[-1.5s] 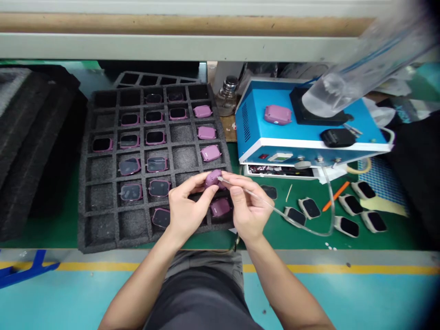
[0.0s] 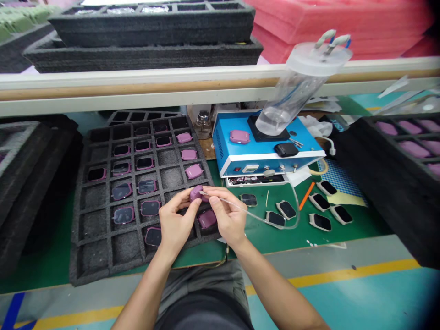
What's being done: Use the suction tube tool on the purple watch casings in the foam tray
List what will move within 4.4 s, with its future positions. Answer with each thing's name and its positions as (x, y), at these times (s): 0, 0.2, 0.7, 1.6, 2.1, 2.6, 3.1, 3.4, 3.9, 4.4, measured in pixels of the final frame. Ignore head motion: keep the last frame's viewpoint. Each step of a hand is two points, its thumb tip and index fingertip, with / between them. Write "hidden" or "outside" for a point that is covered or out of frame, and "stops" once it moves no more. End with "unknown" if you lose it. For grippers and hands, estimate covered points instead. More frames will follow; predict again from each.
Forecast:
clear suction tube with metal tip: (261, 219) (261, 219) (262, 219) (269, 222) (273, 222) (271, 223) (272, 223) (271, 223) (272, 223) (280, 231)
purple watch casing: (197, 192) (196, 192) (197, 192) (197, 191) (198, 191) (197, 192) (198, 191) (198, 191) (197, 191) (191, 167)
left hand: (201, 199)/(198, 188) (201, 199)/(198, 188) (201, 199)/(198, 189) (202, 197)/(196, 188) (203, 198)/(196, 188) (202, 199)/(195, 188) (202, 199)/(195, 188) (202, 198)/(196, 188) (202, 199)/(195, 188) (194, 171)/(196, 158)
right hand: (212, 197)/(206, 196) (212, 197)/(206, 196) (212, 197)/(206, 195) (213, 195)/(206, 193) (213, 196)/(206, 194) (211, 196)/(207, 194) (212, 196)/(206, 194) (212, 196)/(206, 193) (212, 196)/(206, 193) (223, 200)/(218, 198)

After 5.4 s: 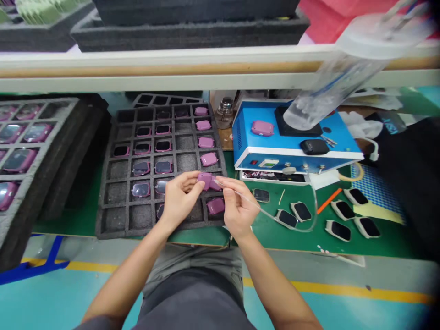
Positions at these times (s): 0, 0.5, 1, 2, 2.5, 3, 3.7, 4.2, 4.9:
clear suction tube with metal tip: (276, 219) (267, 216) (265, 213) (272, 213) (272, 213) (273, 213) (272, 213) (272, 213) (271, 218)
left hand: (204, 179)/(202, 171) (209, 185)/(206, 177) (210, 186)/(207, 177) (208, 183)/(205, 173) (208, 183)/(205, 173) (208, 183)/(205, 173) (208, 184)/(205, 174) (208, 183)/(205, 174) (203, 183)/(203, 173)
right hand: (227, 189)/(220, 185) (223, 187)/(216, 183) (222, 186)/(217, 182) (220, 183)/(214, 179) (221, 182)/(215, 179) (220, 183)/(214, 179) (220, 183)/(214, 179) (220, 183)/(214, 180) (223, 186)/(217, 182)

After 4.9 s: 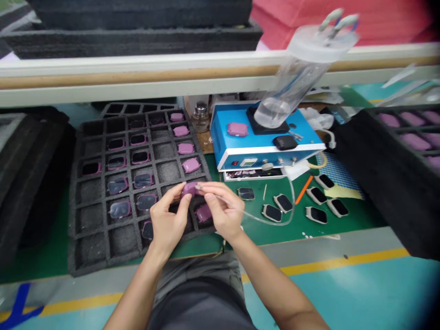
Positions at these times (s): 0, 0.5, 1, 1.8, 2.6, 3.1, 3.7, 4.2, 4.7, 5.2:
clear suction tube with metal tip: (260, 220) (269, 210) (267, 215) (254, 216) (251, 216) (255, 213) stops
purple watch casing: (190, 188) (187, 220) stops
purple watch casing: (157, 119) (157, 119) (170, 140) (191, 188) stops
left hand: (188, 192)/(187, 181) (174, 171)/(177, 168) (173, 147)/(175, 144) (196, 194)/(193, 184) stops
right hand: (209, 193)/(202, 190) (218, 193)/(215, 188) (215, 193)/(212, 190) (207, 195)/(201, 193) (206, 195)/(200, 193) (204, 192)/(198, 190) stops

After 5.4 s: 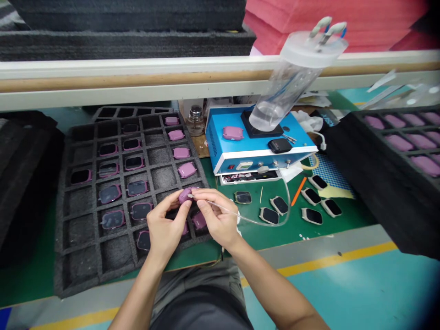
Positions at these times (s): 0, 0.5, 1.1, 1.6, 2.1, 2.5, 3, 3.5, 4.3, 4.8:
clear suction tube with metal tip: (255, 222) (255, 221) (264, 226) (261, 224) (259, 227) (253, 224) (252, 224) (252, 223) (258, 221) (258, 221)
purple watch casing: (185, 195) (185, 195) (178, 209) (168, 204) stops
purple watch casing: (144, 240) (144, 240) (146, 245) (148, 248) (188, 203) (187, 202) stops
left hand: (190, 201)/(186, 190) (190, 201)/(186, 190) (175, 206)/(185, 200) (149, 257)/(158, 244) (187, 204)/(187, 192) stops
right hand: (199, 200)/(193, 198) (199, 201)/(193, 199) (208, 204)/(205, 201) (209, 206)/(206, 202) (205, 203)/(199, 201) (205, 203)/(199, 201) (204, 203)/(198, 201) (204, 204)/(198, 201) (202, 201)/(196, 198) (202, 200)/(195, 198)

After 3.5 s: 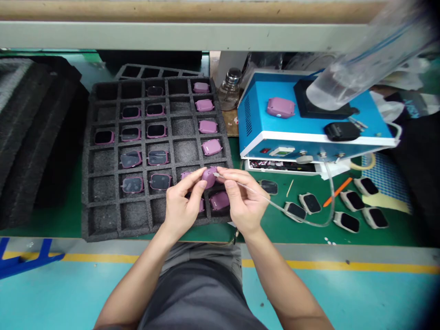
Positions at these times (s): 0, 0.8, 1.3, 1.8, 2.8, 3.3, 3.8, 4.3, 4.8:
clear suction tube with metal tip: (287, 213) (294, 211) (293, 211) (293, 211) (295, 214) (297, 215) (302, 223) (297, 220) (293, 219)
purple watch casing: (209, 177) (210, 175) (209, 175) (209, 175) (208, 175) (208, 176) (192, 152) (185, 147) (185, 147)
purple watch casing: (160, 182) (160, 182) (160, 182) (160, 182) (160, 182) (160, 182) (160, 182) (160, 180) (208, 179)
left hand: (206, 181)/(208, 168) (205, 178)/(204, 167) (205, 178)/(204, 168) (205, 179)/(205, 168) (205, 179)/(204, 168) (204, 180)/(205, 169) (186, 143)/(191, 139) (162, 187)/(167, 179) (204, 182)/(206, 172)

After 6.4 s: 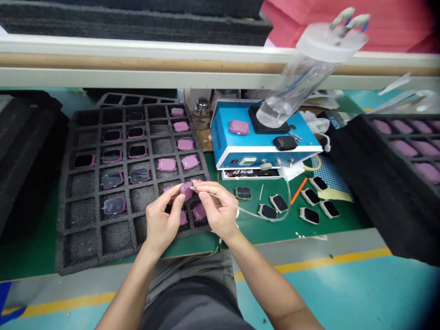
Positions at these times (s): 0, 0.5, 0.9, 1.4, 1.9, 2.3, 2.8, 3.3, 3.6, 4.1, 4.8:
purple watch casing: (187, 190) (187, 190) (187, 191) (187, 190) (187, 190) (187, 190) (187, 191) (161, 149) stops
purple watch casing: (140, 175) (140, 175) (140, 175) (140, 175) (140, 175) (140, 175) (140, 175) (140, 175) (137, 179) (187, 187) (190, 188)
left hand: (184, 195)/(185, 187) (184, 195)/(185, 186) (183, 195)/(184, 186) (184, 195)/(185, 186) (184, 196)/(185, 187) (184, 196)/(185, 187) (184, 196)/(186, 189) (158, 143)/(164, 141) (144, 181)/(148, 173) (187, 191)/(186, 182) (189, 192)/(190, 183)
right hand: (201, 193)/(194, 191) (201, 192)/(194, 191) (200, 193)/(194, 191) (201, 193)/(194, 190) (201, 193)/(194, 191) (200, 193)/(194, 191) (201, 193)/(194, 191) (205, 196)/(200, 194) (205, 196)/(200, 194) (211, 192)/(205, 189) (204, 193)/(199, 189)

